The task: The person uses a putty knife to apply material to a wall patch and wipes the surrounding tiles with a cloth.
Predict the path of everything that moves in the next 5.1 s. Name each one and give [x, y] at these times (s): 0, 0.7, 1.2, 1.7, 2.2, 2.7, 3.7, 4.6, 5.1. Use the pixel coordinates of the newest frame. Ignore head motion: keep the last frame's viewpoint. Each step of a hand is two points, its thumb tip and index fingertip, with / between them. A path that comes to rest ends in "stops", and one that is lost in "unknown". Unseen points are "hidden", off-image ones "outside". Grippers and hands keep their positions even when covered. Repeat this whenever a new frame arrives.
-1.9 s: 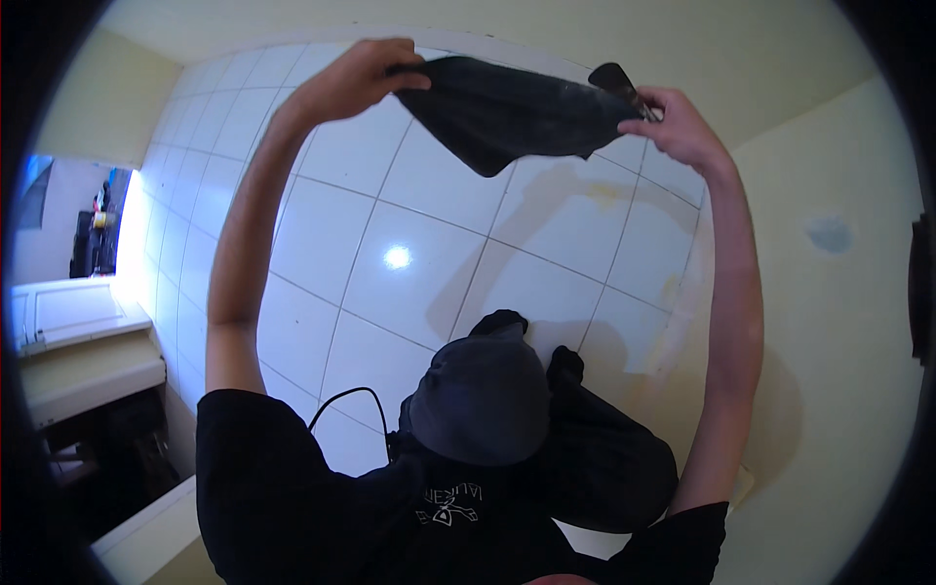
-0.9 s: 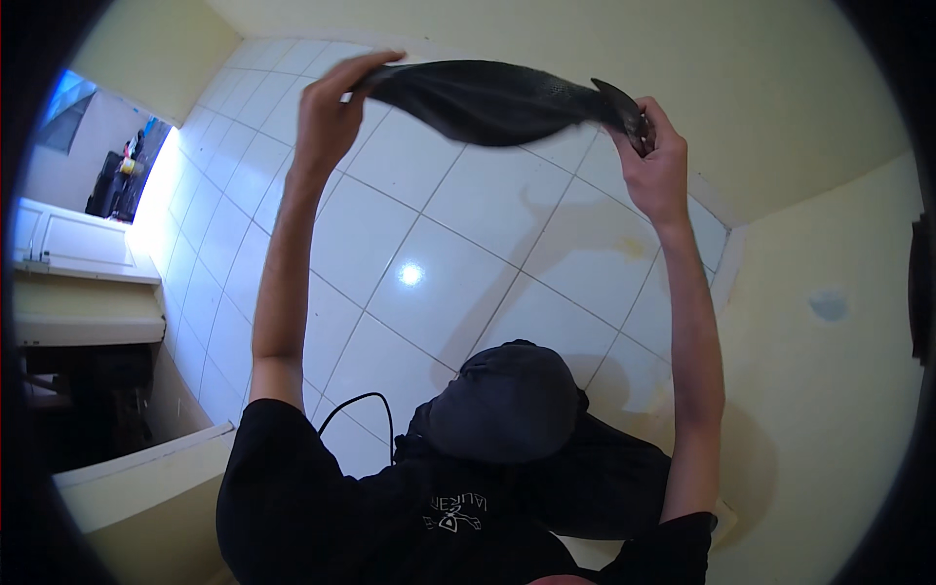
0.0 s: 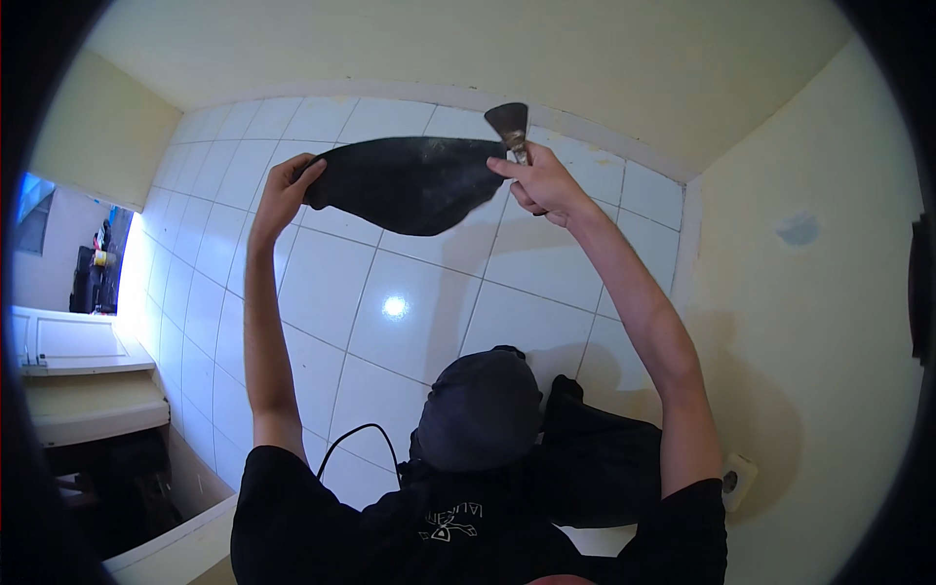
dark gray cloth: [409, 183] [601, 202] [525, 253] [378, 268] [532, 269] [614, 273] [590, 281] stops
putty knife: [515, 142] [650, 186] [644, 255] [475, 296] [608, 318] [637, 342] [631, 327] [633, 315] [632, 313]
left hand: [321, 162]/[325, 173] [544, 171]/[562, 152] [532, 211]/[529, 219] [394, 231]/[389, 229] [554, 281]/[545, 275] [623, 265]/[615, 269] [614, 298]/[614, 283] stops
right hand: [492, 162]/[503, 161] [623, 199]/[627, 179] [638, 274]/[637, 269] [478, 306]/[486, 324] [604, 325]/[600, 319] [631, 346]/[638, 337] [622, 346]/[634, 324] [627, 332]/[635, 309] [625, 330]/[634, 310]

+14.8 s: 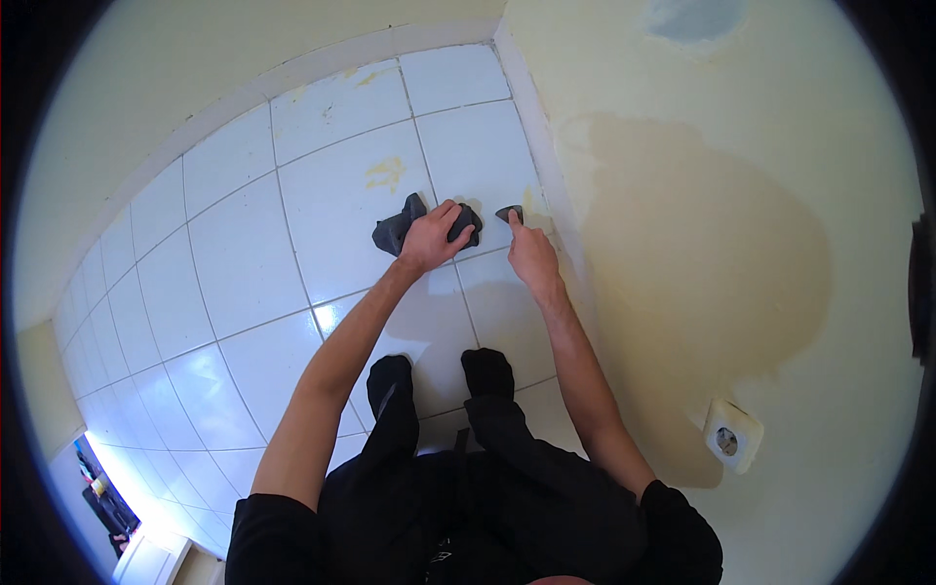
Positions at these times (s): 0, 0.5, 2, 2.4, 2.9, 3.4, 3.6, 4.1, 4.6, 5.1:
dark gray cloth: [427, 227] [426, 226] [426, 226] [426, 226] [426, 225] [429, 225] [429, 233] [404, 274] [356, 228] [377, 189]
putty knife: [513, 221] [515, 218] [519, 205] [519, 201] [518, 201] [517, 211] [476, 265] [479, 281] [480, 304] [487, 322]
left hand: [472, 229]/[459, 215] [471, 228]/[460, 214] [472, 230]/[459, 214] [471, 229]/[460, 214] [471, 229]/[460, 214] [474, 225]/[462, 210] [457, 209]/[458, 205] [429, 240]/[435, 254] [362, 191]/[374, 203] [425, 167]/[419, 155]
right hand: [519, 245]/[515, 213] [519, 240]/[517, 210] [524, 220]/[521, 198] [526, 222]/[521, 196] [526, 222]/[521, 195] [524, 226]/[518, 202] [475, 276]/[460, 266] [487, 291]/[488, 302] [493, 311]/[493, 308] [497, 328]/[498, 329]

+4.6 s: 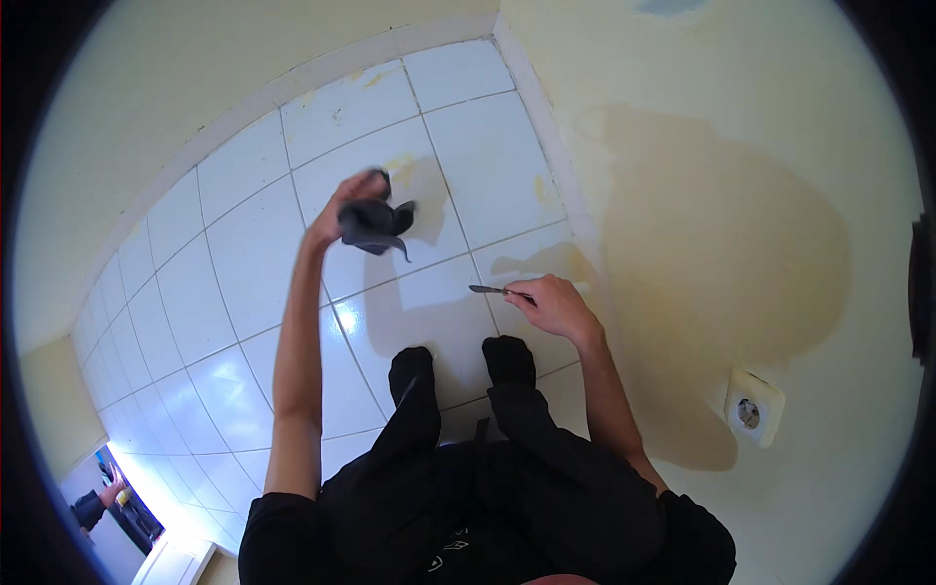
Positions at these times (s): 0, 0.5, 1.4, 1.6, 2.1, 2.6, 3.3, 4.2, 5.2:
dark gray cloth: [374, 222] [393, 185] [445, 150] [471, 159] [496, 267] [416, 231] [485, 282] [489, 168] [454, 218]
putty knife: [499, 291] [506, 309] [511, 330] [516, 332] [519, 354] [515, 299] [503, 348] [528, 345] [545, 237]
left hand: [379, 185]/[391, 197] [439, 162]/[433, 151] [451, 104]/[448, 99] [510, 129]/[514, 121] [533, 286]/[543, 282] [410, 188]/[414, 189] [521, 271]/[526, 266] [534, 174]/[537, 171] [470, 202]/[465, 193]
right hand: [512, 298]/[512, 295] [517, 315]/[518, 316] [522, 334]/[523, 333] [526, 337]/[526, 335] [527, 355]/[527, 352] [528, 309]/[514, 300] [520, 349]/[503, 344] [551, 351]/[533, 344] [549, 264]/[549, 236]

